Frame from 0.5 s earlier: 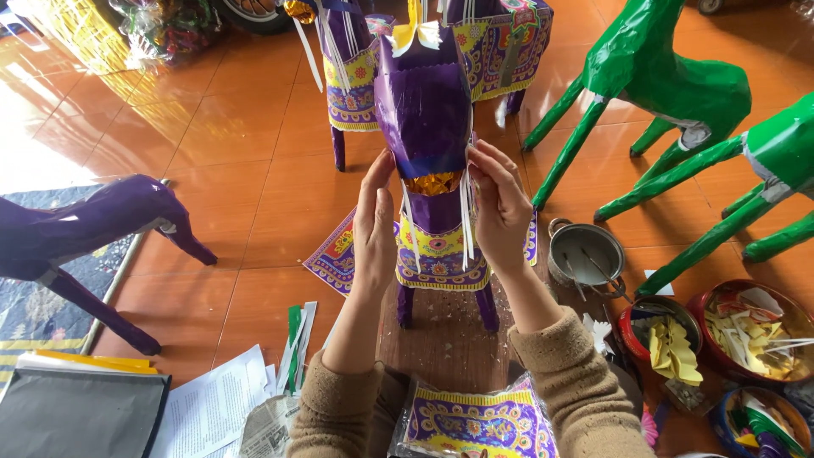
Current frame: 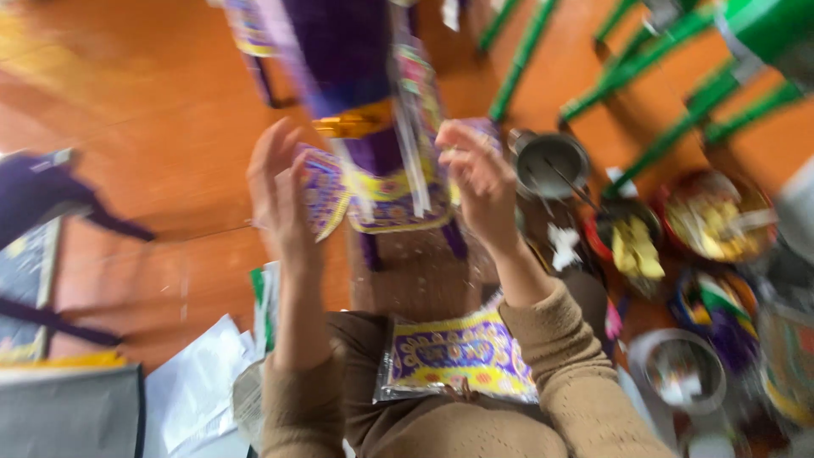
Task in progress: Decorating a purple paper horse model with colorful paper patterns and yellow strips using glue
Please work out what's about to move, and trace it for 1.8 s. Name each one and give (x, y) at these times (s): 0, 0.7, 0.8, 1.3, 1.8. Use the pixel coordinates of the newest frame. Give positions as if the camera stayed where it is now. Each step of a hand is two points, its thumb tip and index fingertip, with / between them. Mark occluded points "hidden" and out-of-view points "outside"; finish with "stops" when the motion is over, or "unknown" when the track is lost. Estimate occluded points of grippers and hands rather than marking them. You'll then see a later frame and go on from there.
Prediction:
left hand: (286, 173)/(274, 131) (437, 288)/(441, 280) (442, 287)/(443, 281) (457, 293)/(457, 288) (457, 297)/(453, 292)
right hand: (446, 157)/(442, 126) (655, 333)/(657, 323) (650, 335)/(650, 325) (686, 344)/(687, 335) (648, 291)/(653, 283)

